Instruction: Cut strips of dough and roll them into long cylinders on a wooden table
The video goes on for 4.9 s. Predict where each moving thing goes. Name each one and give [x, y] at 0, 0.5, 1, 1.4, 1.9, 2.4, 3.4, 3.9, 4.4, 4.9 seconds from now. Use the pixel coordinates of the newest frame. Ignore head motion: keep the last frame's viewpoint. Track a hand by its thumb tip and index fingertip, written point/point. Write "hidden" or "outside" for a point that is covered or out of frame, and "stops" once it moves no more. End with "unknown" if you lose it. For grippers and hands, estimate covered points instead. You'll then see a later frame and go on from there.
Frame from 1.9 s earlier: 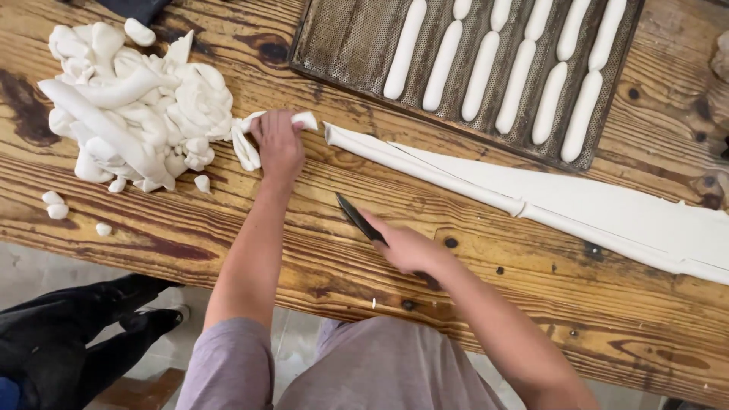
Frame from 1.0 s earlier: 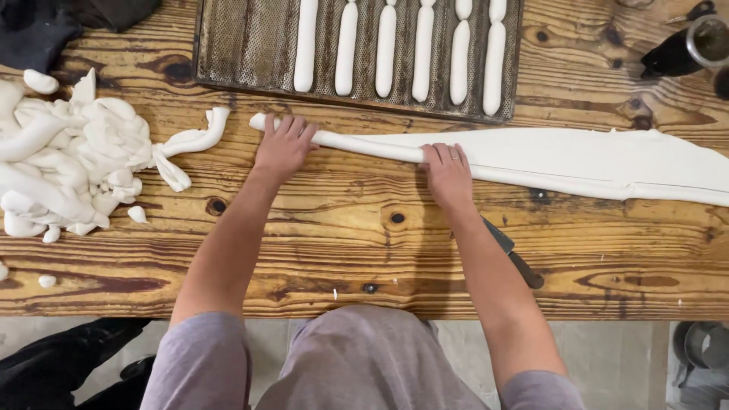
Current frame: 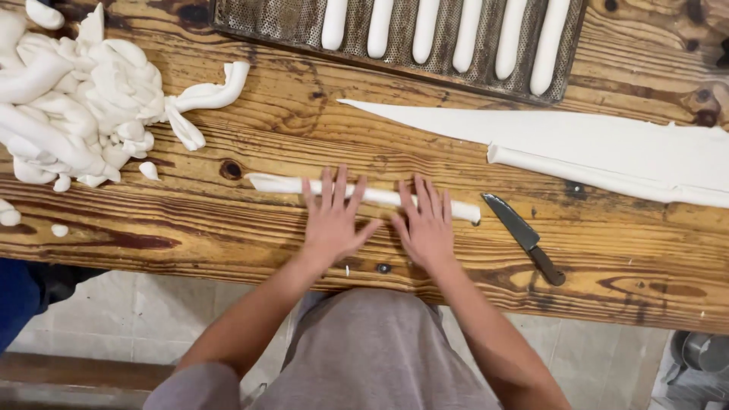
long rolled dough strip: [364, 196] [365, 182] [360, 175] [357, 207] [365, 225] [368, 177] [359, 222] [358, 229] [359, 193] [360, 258]
left hand: [383, 221]/[366, 177] [345, 184]/[327, 144] [314, 168]/[301, 130] [296, 215]/[293, 180] [294, 250]/[282, 215] [316, 197]/[310, 148] [347, 248]/[349, 218] [325, 250]/[320, 217] [313, 172]/[304, 137] [274, 233]/[277, 200]
right hand: [391, 212]/[398, 180] [413, 184]/[423, 153] [429, 170]/[444, 136] [436, 218]/[440, 185] [447, 245]/[458, 210] [447, 180]/[461, 146] [434, 249]/[438, 219] [438, 255]/[449, 224] [449, 188]/[462, 160] [486, 228]/[476, 200]

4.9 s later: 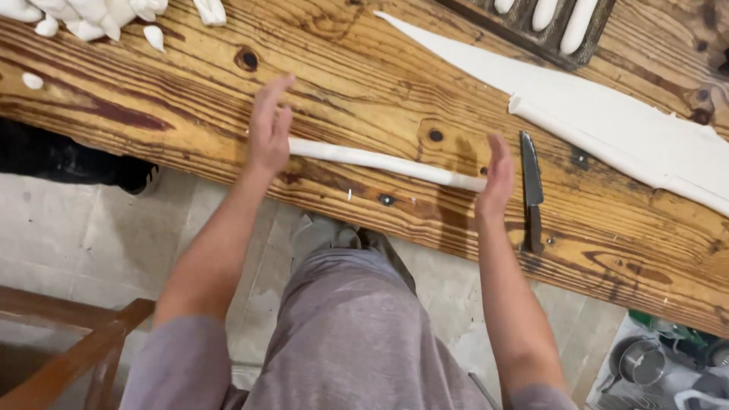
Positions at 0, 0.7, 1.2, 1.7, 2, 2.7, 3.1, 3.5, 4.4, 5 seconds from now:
long rolled dough strip: [376, 161] [368, 190] [369, 153] [370, 164] [363, 174] [366, 146] [363, 171] [370, 131] [372, 135] [368, 144]
left hand: [289, 114]/[295, 84] [269, 153]/[284, 130] [273, 109]/[287, 71] [278, 119]/[282, 81] [279, 149]/[273, 105] [282, 43]/[287, 11] [280, 121]/[284, 93] [273, 24]/outside [279, 33]/[284, 7] [289, 42]/[292, 17]
right hand: [502, 162]/[495, 137] [502, 202]/[477, 177] [482, 157]/[487, 129] [474, 176]/[472, 148] [467, 190]/[477, 163] [491, 103]/[498, 88] [477, 169]/[485, 145] [491, 93]/[503, 73] [480, 84]/[486, 64] [486, 94]/[493, 73]

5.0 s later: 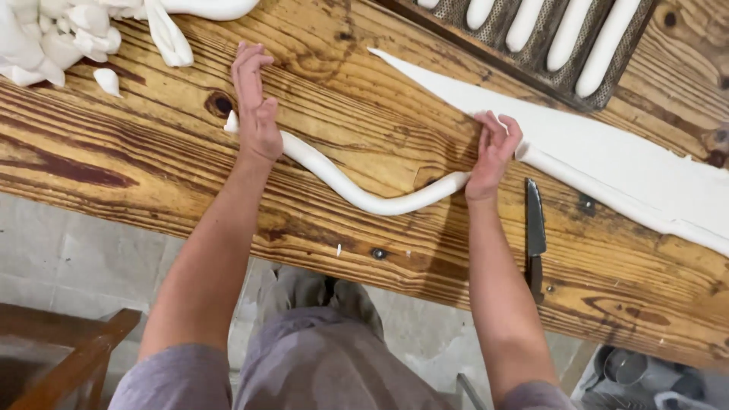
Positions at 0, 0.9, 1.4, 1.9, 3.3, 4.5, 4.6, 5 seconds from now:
long rolled dough strip: [362, 199] [360, 205] [356, 218] [369, 193] [350, 177] [347, 148] [351, 155] [338, 178]
left hand: [269, 95]/[273, 56] [289, 193]/[296, 177] [266, 215]/[269, 187] [307, 165]/[294, 121] [223, 188]/[211, 141] [194, 195]/[212, 158] [195, 198]/[210, 162] [181, 194]/[202, 157]
right hand: [496, 143]/[504, 113] [428, 224]/[437, 203] [445, 248]/[451, 220] [441, 199]/[456, 164] [365, 142]/[355, 101] [361, 95]/[371, 58] [376, 108]/[379, 82] [348, 160]/[363, 121]

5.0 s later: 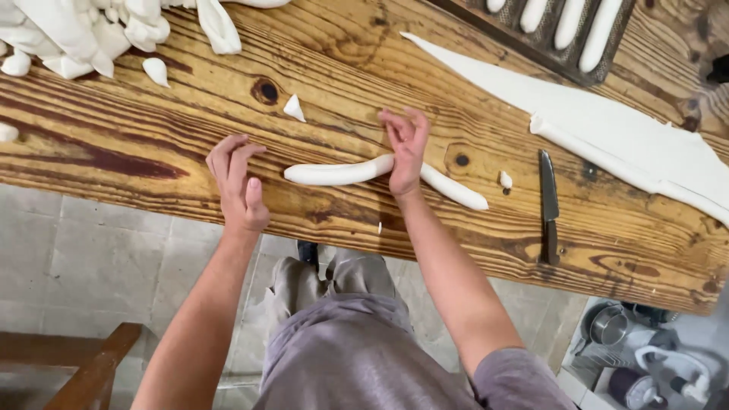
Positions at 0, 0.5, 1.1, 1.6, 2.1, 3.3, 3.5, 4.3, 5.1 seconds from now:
long rolled dough strip: [385, 165] [377, 152] [327, 148] [324, 163] [323, 159] [313, 184] [294, 199] [317, 159] [324, 130]
short tapered dough roll: hidden hidden [452, 166] [452, 166] [452, 166] [452, 166] [452, 166] [452, 166] [465, 176]
left hand: [255, 183]/[265, 150] [241, 177]/[254, 146] [245, 171]/[255, 140] [275, 164]/[276, 133] [308, 163]/[303, 137] [286, 194]/[296, 182] [266, 208]/[278, 193] [286, 170]/[300, 148] [454, 157]/[452, 129]
right hand: [397, 147]/[404, 112] [398, 105]/[395, 78] [390, 151]/[392, 127] [378, 172]/[369, 139] [342, 166]/[336, 137] [342, 203]/[339, 182] [327, 214]/[322, 191] [365, 182]/[363, 160] [478, 173]/[489, 143]

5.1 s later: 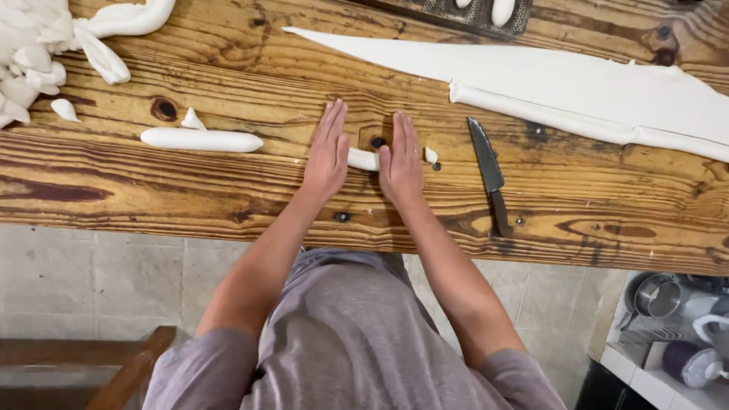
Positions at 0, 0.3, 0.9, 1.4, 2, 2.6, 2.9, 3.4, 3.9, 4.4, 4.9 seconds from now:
long rolled dough strip: [202, 140] [202, 140] [202, 140] [202, 140] [212, 141] [152, 138] outside outside outside outside outside
short tapered dough roll: [363, 159] [363, 183] [369, 189] [368, 212] [278, 105] outside outside outside outside outside outside
left hand: [346, 143]/[348, 115] [347, 196]/[355, 179] [363, 166]/[365, 138] [347, 230]/[353, 202] [223, 166]/[219, 131] [155, 144]/[189, 121] outside outside outside outside outside
right hand: [383, 154]/[392, 121] [370, 200]/[373, 174] [385, 170]/[387, 138] [385, 218]/[388, 194] [304, 75]/[280, 74] outside outside outside outside outside outside

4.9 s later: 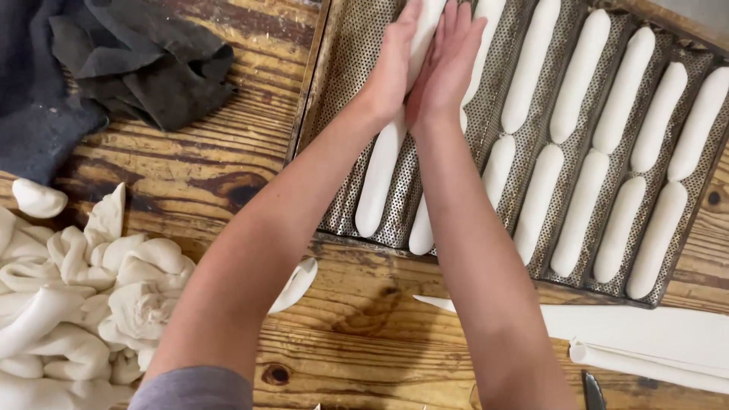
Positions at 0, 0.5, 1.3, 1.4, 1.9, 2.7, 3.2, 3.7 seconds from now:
dark-handled kitchen knife: [592, 393] [592, 393] [592, 393] [592, 393] [592, 393] [592, 393] [592, 393] outside
short tapered dough roll: [425, 34] [418, 40] [411, 46] stops
right hand: [471, 22]/[462, 7] outside [468, 70]/[453, 50] [462, 61]/[462, 36] [391, 219]/[393, 175] outside/[553, 402] outside outside

